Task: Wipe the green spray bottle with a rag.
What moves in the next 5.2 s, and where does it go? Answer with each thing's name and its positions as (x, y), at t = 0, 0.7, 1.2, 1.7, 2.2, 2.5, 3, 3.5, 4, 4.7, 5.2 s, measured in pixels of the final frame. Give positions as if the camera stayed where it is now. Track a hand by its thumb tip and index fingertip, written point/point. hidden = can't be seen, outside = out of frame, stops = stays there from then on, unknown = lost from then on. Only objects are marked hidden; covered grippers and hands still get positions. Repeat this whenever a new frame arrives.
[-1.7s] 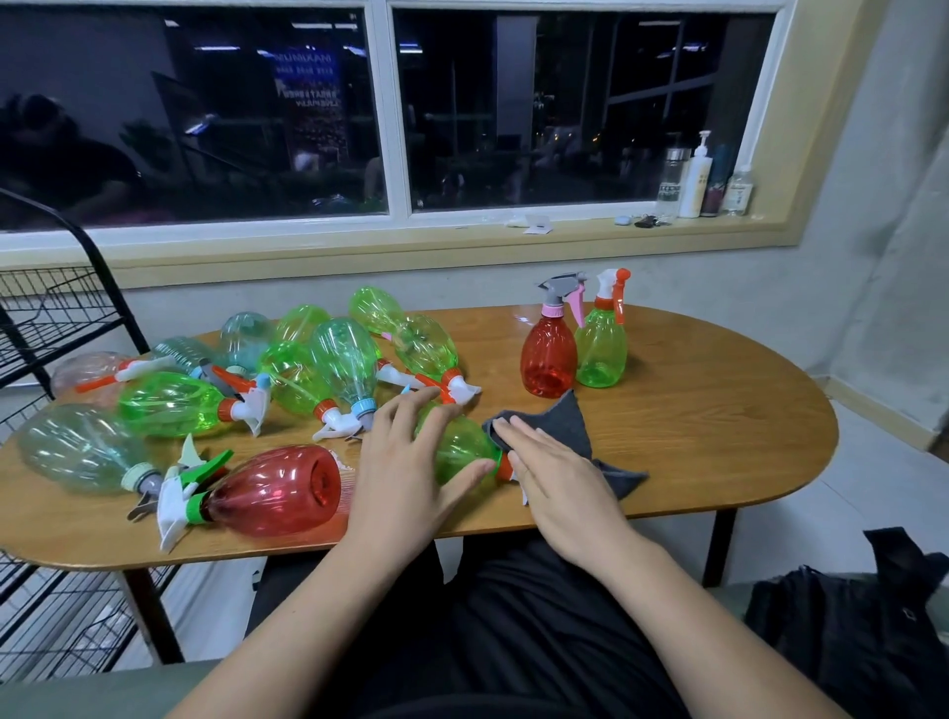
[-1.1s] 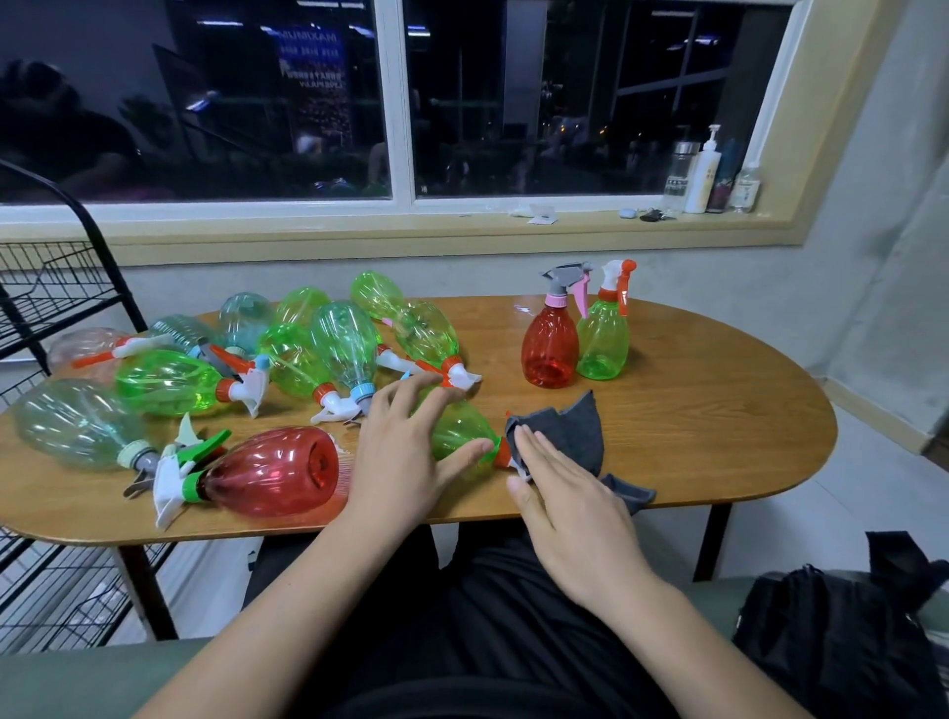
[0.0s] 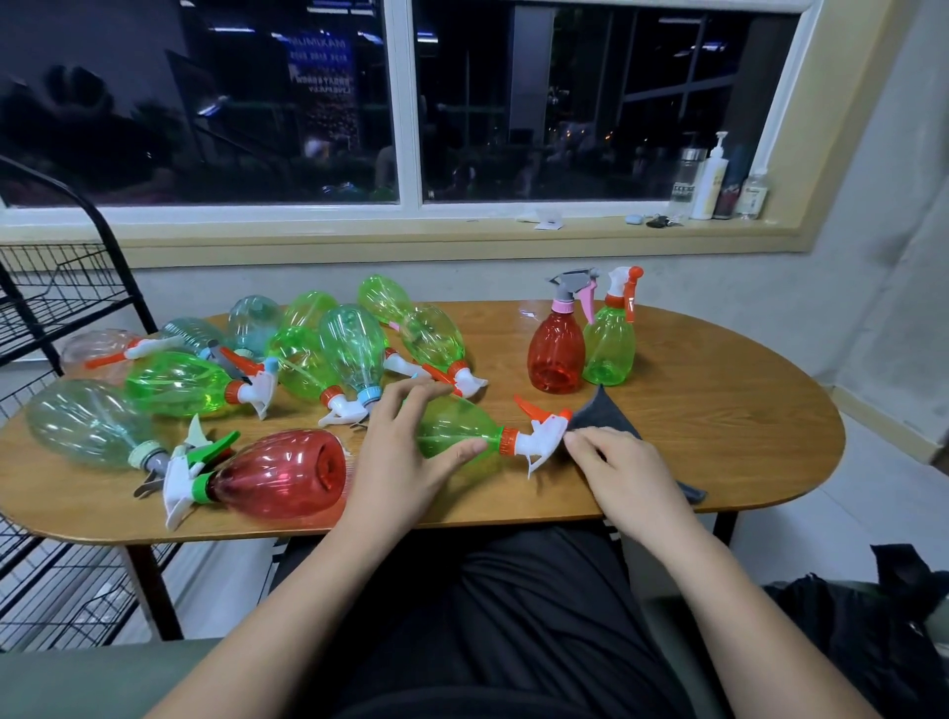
green spray bottle with white and orange trigger: (469, 431) (443, 422) (448, 431) (460, 429) (461, 428) (463, 428) (459, 426) (462, 428) (476, 433) (479, 409) (503, 425)
dark gray rag: (608, 424) (608, 424) (596, 430) (569, 429) (576, 446) (576, 438) (563, 462) (572, 456) (591, 467) (601, 474) (554, 463)
left hand: (484, 441)/(455, 391) (432, 411)/(399, 360) (466, 427)/(416, 373) (482, 439)/(430, 378) (482, 438)/(446, 382) (481, 438)/(448, 386) (481, 438)/(447, 385) (481, 436)/(445, 384) (493, 470)/(467, 382) (502, 441)/(461, 388) (521, 444)/(504, 387)
right hand: (574, 433)/(564, 455) (528, 465)/(521, 438) (569, 455)/(577, 426) (536, 434)/(518, 436) (539, 475)/(518, 442) (507, 457)/(515, 422) (503, 511)/(506, 479) (562, 486)/(544, 454) (589, 460)/(583, 487) (604, 436)/(621, 480) (565, 404)/(533, 395)

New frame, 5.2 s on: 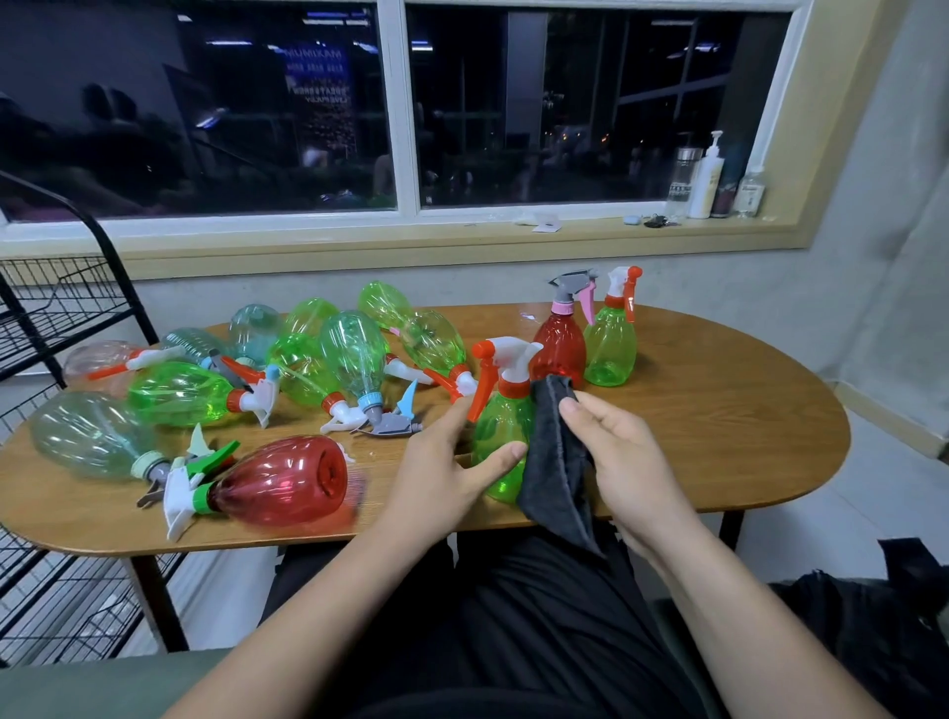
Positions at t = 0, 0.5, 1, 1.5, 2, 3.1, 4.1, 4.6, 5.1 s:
green spray bottle with white and orange trigger: (504, 427) (502, 427) (508, 430) (486, 434) (497, 426) (507, 426) (507, 428) (507, 429) (516, 427)
dark gray rag: (556, 464) (559, 439) (568, 388) (509, 422) (541, 416) (580, 439) (561, 456) (567, 466) (556, 476)
left hand: (523, 446)/(505, 389) (527, 445)/(509, 388) (526, 448)/(511, 390) (513, 451)/(499, 413) (525, 447)/(506, 391) (541, 441)/(507, 397) (530, 434)/(499, 406) (500, 423)/(492, 386) (517, 425)/(506, 393)
right hand: (566, 405)/(534, 397) (569, 376)/(537, 368) (591, 331)/(559, 316) (500, 343)/(482, 348) (558, 353)/(538, 357) (599, 364)/(564, 363) (576, 393)/(561, 380) (576, 402)/(548, 388) (553, 394)/(524, 388)

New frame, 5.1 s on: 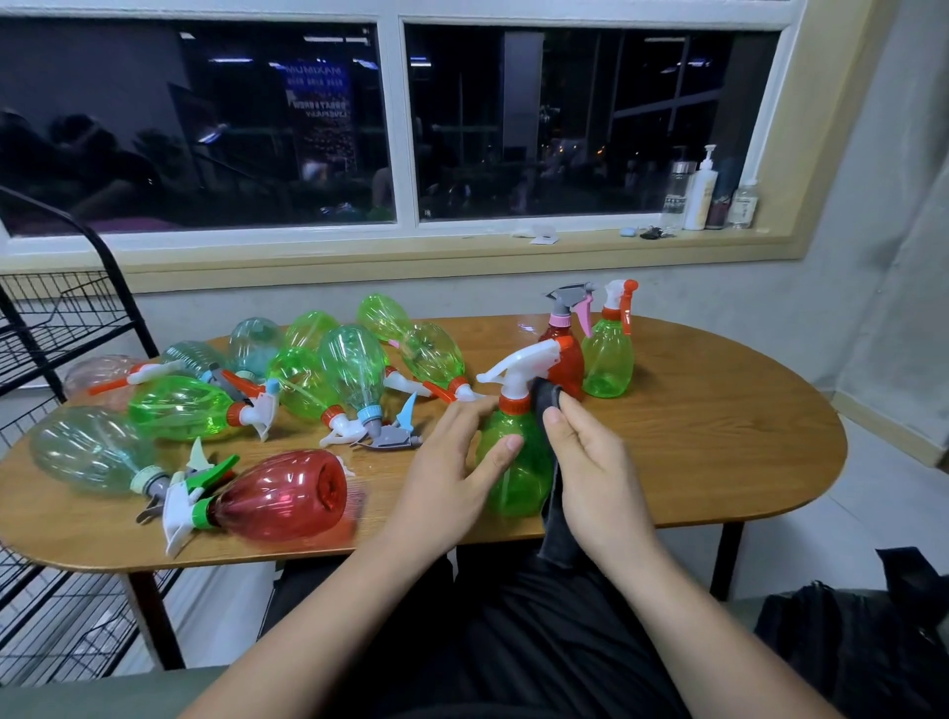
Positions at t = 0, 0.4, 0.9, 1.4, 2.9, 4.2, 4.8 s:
green spray bottle with white and orange trigger: (515, 440) (513, 440) (514, 441) (505, 437) (495, 430) (493, 434) (491, 437)
dark gray rag: (555, 489) (549, 499) (557, 511) (554, 491) (543, 485) (546, 500) (540, 503)
left hand: (516, 438)/(505, 406) (520, 437)/(505, 405) (516, 440)/(503, 401) (499, 439)/(486, 393) (491, 437)/(481, 391) (509, 446)/(483, 405) (522, 452)/(491, 406)
right hand: (551, 407)/(523, 402) (541, 415)/(527, 409) (540, 465)/(536, 467) (508, 470)/(506, 427) (495, 455)/(519, 387) (515, 437)/(512, 391) (529, 429)/(522, 396)

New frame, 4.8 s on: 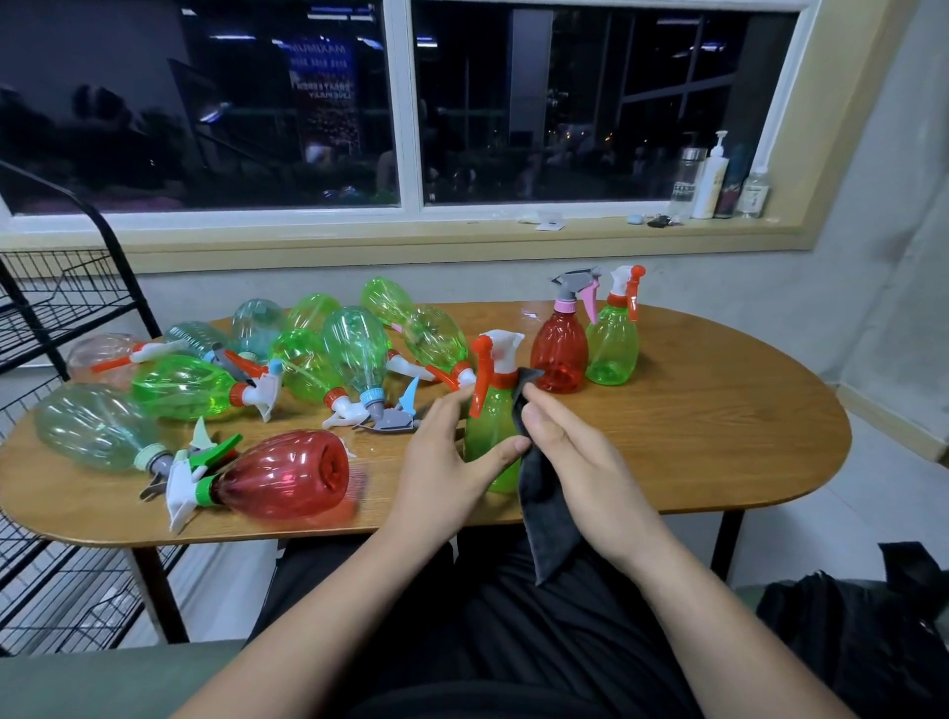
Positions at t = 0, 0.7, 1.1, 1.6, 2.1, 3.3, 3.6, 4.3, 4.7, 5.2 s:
green spray bottle with white and orange trigger: (494, 421) (501, 419) (497, 419) (503, 419) (498, 417) (501, 416) (501, 415) (502, 415) (503, 420) (486, 390)
dark gray rag: (543, 486) (546, 498) (548, 488) (555, 494) (547, 507) (547, 500) (544, 496) (549, 503) stops
left hand: (526, 436)/(495, 390) (520, 438)/(485, 382) (519, 439)/(487, 385) (523, 439)/(489, 379) (523, 442)/(485, 379) (523, 443)/(485, 378) (518, 444)/(491, 382) (518, 447)/(486, 381) (537, 451)/(496, 385) (517, 422)/(477, 381)
right hand: (533, 412)/(526, 380) (520, 432)/(514, 397) (518, 418)/(519, 368) (518, 414)/(517, 385) (517, 429)/(503, 417) (513, 424)/(507, 396) (519, 422)/(518, 385) (537, 399)/(509, 401) (541, 408)/(516, 390) (557, 415)/(529, 411)

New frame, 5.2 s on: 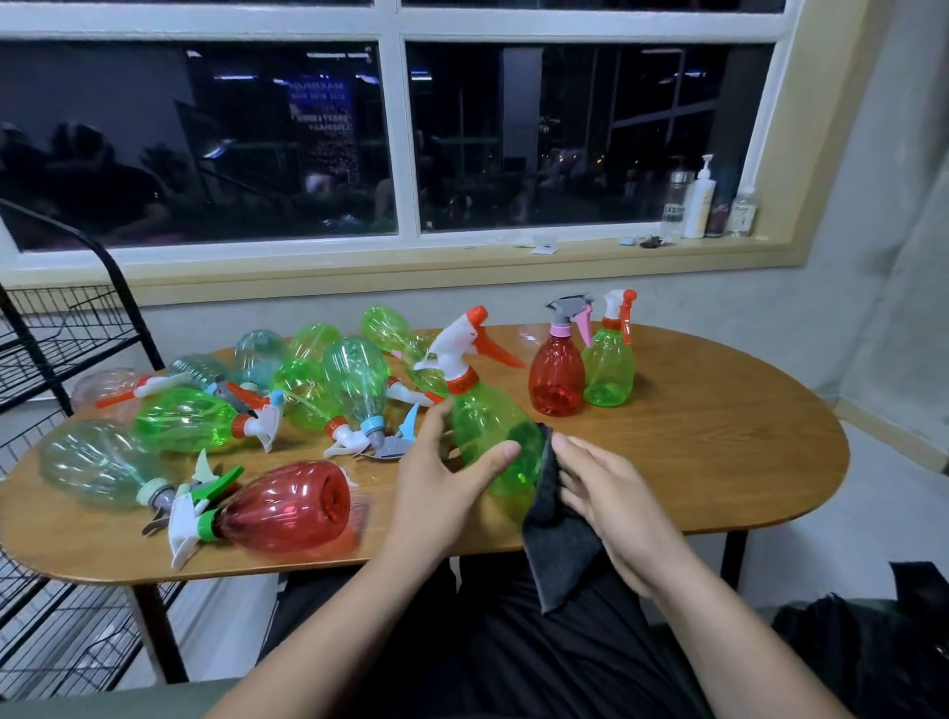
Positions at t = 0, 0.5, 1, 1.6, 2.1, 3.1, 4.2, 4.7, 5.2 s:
green spray bottle with white and orange trigger: (483, 418) (491, 388) (512, 383) (553, 384) (577, 377) stops
dark gray rag: (555, 526) (550, 502) (569, 505) (585, 497) (588, 503) (583, 503) (585, 500) (553, 487) (549, 469)
yellow-green spray bottle with white and orange trigger: (426, 363) (426, 363) (426, 363) (426, 363) (426, 363) (446, 370) (498, 417) (499, 421) (490, 428)
left hand: (515, 448)/(475, 407) (525, 413)/(481, 380) (547, 401)/(504, 379) (582, 409)/(532, 357) (606, 403)/(556, 353) (489, 417)/(490, 415) (507, 464)/(530, 429) (503, 404)/(479, 368) (501, 411)/(474, 374)
right hand: (554, 441)/(527, 436) (586, 411)/(516, 423) (565, 466)/(533, 435) (608, 462)/(598, 421) (607, 455)/(596, 427) (602, 458)/(587, 429) (603, 445)/(591, 425) (560, 452)/(546, 425) (514, 513)/(504, 475)

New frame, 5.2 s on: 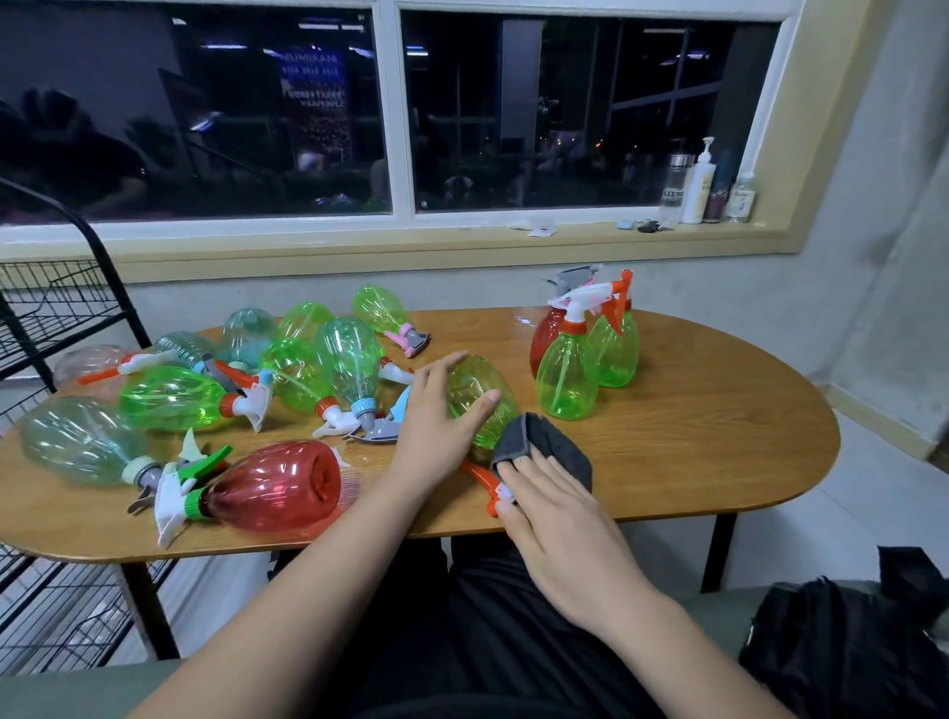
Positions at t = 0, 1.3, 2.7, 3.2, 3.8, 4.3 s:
dark gray rag: (543, 451) (562, 457) (602, 449) (602, 449) (602, 449) (574, 444)
left hand: (495, 393)/(467, 355) (495, 394)/(463, 354) (476, 379)/(440, 352) (464, 368)/(435, 353) (492, 392)/(441, 355) (492, 393)/(443, 358)
right hand: (506, 494)/(497, 456) (534, 490)/(530, 505) (523, 464)/(547, 420) (524, 452)/(534, 405) (517, 473)/(516, 481) (574, 454)/(573, 430)

